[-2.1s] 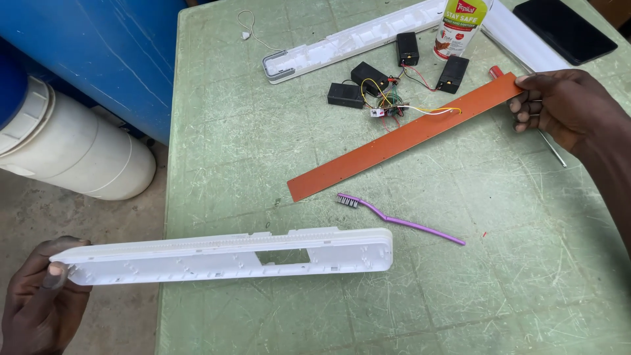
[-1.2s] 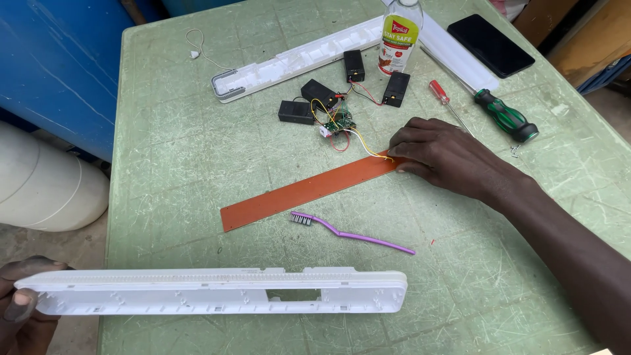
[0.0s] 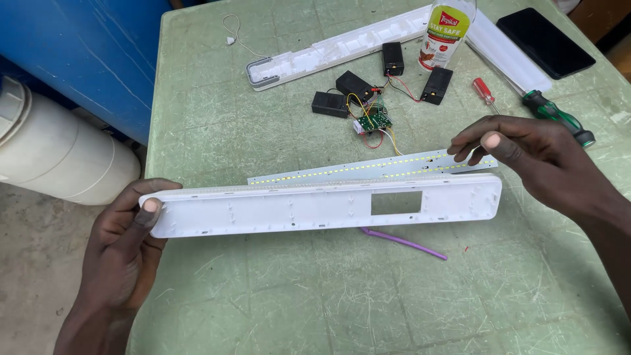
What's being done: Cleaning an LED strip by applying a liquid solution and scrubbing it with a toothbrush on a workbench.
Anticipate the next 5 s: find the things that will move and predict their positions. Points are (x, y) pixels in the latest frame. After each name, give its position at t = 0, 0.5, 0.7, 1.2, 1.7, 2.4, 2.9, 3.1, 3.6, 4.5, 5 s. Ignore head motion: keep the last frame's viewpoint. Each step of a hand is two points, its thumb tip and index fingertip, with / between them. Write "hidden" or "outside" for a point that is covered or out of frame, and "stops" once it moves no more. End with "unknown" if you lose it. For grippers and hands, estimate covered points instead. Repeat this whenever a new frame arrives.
LED strip board with orange back: (373, 169) (373, 169) (373, 169) (373, 169) (373, 169) (374, 170) (370, 171) (369, 174) (368, 184) (382, 171) (376, 170)
white lamp casing with rectangular cutout: (323, 206) outside outside (301, 5) outside outside stops
purple toothbrush: (394, 239) (394, 239) (394, 239) (394, 239) (394, 239) (394, 239) (429, 183) (494, 139) (473, 153) (461, 158) (405, 191)
left hand: (154, 203)/(175, 187) (130, 64)/(133, 54) (165, 33)/(168, 25) (225, 26)/(233, 31) (250, 35)/(245, 17) (287, 199)/(288, 147) (287, 199)/(295, 177) (297, 211)/(297, 179) (296, 218)/(299, 192) (317, 225)/(309, 213) (280, 240)/(285, 221)
right hand: (482, 138)/(455, 148) (593, 92)/(557, 59) (574, 97)/(540, 68) (548, 101)/(515, 82) outside (412, 216)/(417, 197) (445, 194)/(445, 197) (486, 157)/(485, 155) (455, 174)/(450, 145) (471, 169)/(450, 150) (425, 200)/(394, 184)

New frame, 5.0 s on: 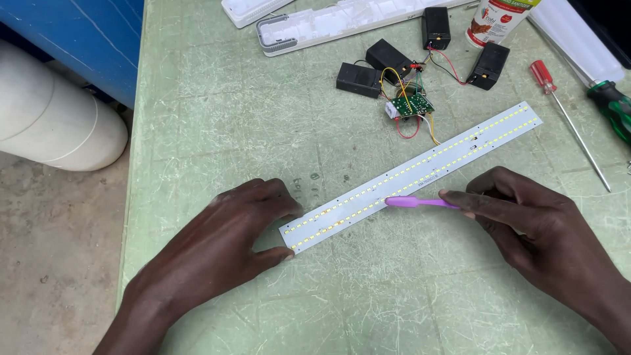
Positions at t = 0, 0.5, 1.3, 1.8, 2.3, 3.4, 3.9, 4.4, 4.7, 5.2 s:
purple toothbrush: (452, 204) (423, 201) (396, 211) (399, 207) (410, 198) (379, 241) (375, 256) (391, 242) (383, 245) (356, 257)
left hand: (294, 252)/(301, 228) (289, 255)/(308, 219) (285, 253)/(305, 221) (286, 254)/(305, 224) (285, 254)/(306, 224) (286, 254)/(308, 214) (285, 256)/(314, 218) stops
right hand: (473, 214)/(439, 194) (449, 210)/(415, 200) (426, 216)/(389, 212) (433, 206)/(392, 209) (443, 198)/(404, 200) (404, 281)/(380, 242) (411, 295)/(378, 256) (421, 293)/(395, 244) (408, 295)/(386, 245) (392, 307)/(359, 260)

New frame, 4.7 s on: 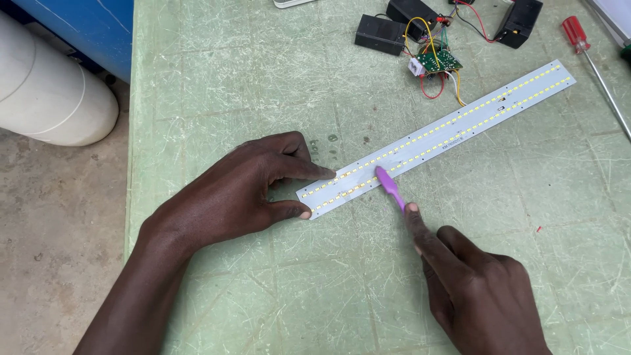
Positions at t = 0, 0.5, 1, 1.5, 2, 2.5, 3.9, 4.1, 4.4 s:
LED strip board with orange back: (441, 136) (437, 138) (442, 135) (456, 106) (456, 102) (458, 91) (457, 93) (465, 98) (465, 92)
purple toothbrush: (406, 210) (377, 223) (399, 203) (437, 183) (448, 140) (412, 150) (425, 141) (388, 159) (394, 156)
left hand: (308, 218)/(340, 177) (305, 219)/(340, 179) (315, 212)/(340, 171) (335, 187)/(339, 156) (335, 187)/(343, 153) (336, 186)/(345, 152) (330, 181)/(348, 149) (320, 176)/(346, 152) (319, 173)/(346, 152)
right hand: (432, 260)/(412, 208) (416, 272)/(384, 224) (432, 258)/(406, 203) (467, 225)/(442, 174) (493, 141)/(443, 132) (445, 142)/(400, 145) (454, 134)/(415, 134) (426, 147)/(383, 149) (427, 145)/(382, 149)

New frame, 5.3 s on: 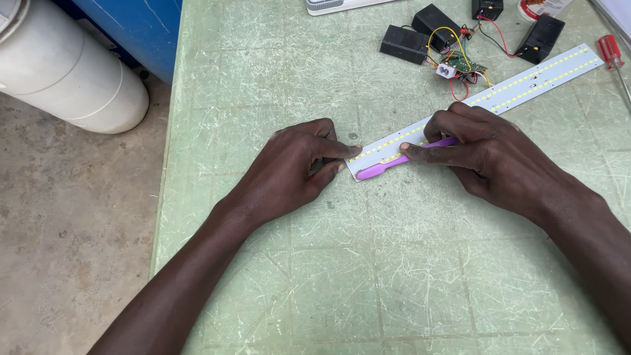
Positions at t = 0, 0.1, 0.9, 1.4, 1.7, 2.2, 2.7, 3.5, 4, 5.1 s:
LED strip board with orange back: (479, 102) (478, 104) (480, 96) (477, 98) (486, 91) (463, 106) (468, 108) stops
purple toothbrush: (407, 156) (391, 163) (418, 149) (409, 152) (424, 146) (446, 140) (451, 135) (436, 162) (425, 181) (416, 177)
left hand: (339, 165)/(365, 148) (338, 166)/(364, 149) (336, 166)/(363, 148) (334, 166)/(362, 149) (335, 167)/(364, 148) (335, 167)/(363, 149) (339, 168)/(362, 147) (357, 181)/(356, 151) (356, 181)/(356, 149) (358, 181)/(353, 155)
right hand: (440, 153)/(396, 151) (429, 158)/(377, 157) (451, 141)/(409, 142) (445, 144)/(397, 144) (455, 139)/(415, 140) (475, 131)/(437, 131) (483, 129)/(440, 127) (469, 187)/(435, 154) (451, 224)/(430, 177) (441, 227)/(418, 182)

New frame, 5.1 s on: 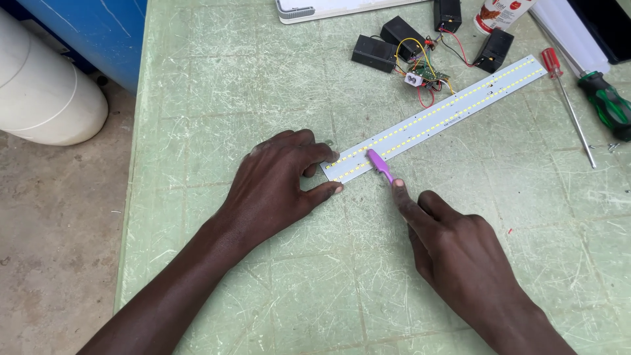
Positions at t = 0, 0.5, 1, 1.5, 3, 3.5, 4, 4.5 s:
LED strip board with orange back: (440, 117) (440, 116) (441, 116) (442, 116) (449, 116) (456, 109) (464, 110) (466, 107)
purple toothbrush: (393, 183) (383, 186) (419, 170) (401, 174) (558, 125) (560, 100) (541, 124) (542, 110)
left hand: (338, 190)/(333, 164) (340, 189)/(336, 162) (339, 189)/(338, 164) (341, 191)/(338, 162) (409, 122)/(406, 96) (422, 156)/(404, 117) (405, 161)/(401, 136) (403, 162)/(404, 135)
right hand: (419, 231)/(395, 188) (418, 242)/(388, 192) (433, 216)/(421, 173) (418, 219)/(401, 180) (575, 146)/(562, 113) (578, 112)/(557, 96) (556, 134)/(538, 116) (550, 126)/(540, 99)

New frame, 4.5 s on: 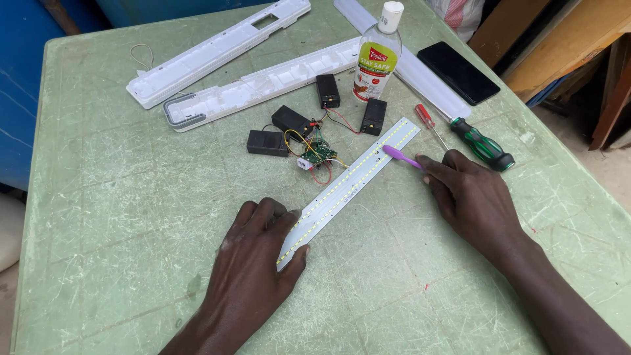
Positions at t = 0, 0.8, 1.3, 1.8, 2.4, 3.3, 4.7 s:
LED strip board with orange back: (347, 185) (346, 189) (345, 190) (344, 190) (346, 190) (332, 203) (321, 204)
purple toothbrush: (420, 166) (407, 163) (402, 171) (393, 180) (358, 221) (360, 226) (339, 205)
left hand: (304, 250)/(300, 222) (302, 250)/(301, 226) (302, 251)/(301, 226) (301, 251)/(300, 228) (300, 249)/(299, 229) (279, 246)/(298, 213) (238, 301)/(269, 237)
right hand: (430, 179)/(416, 157) (437, 190)/(407, 154) (430, 198)/(402, 162) (419, 205)/(393, 170) (392, 251)/(358, 208) (384, 256)/(364, 218) (340, 199)/(336, 203)

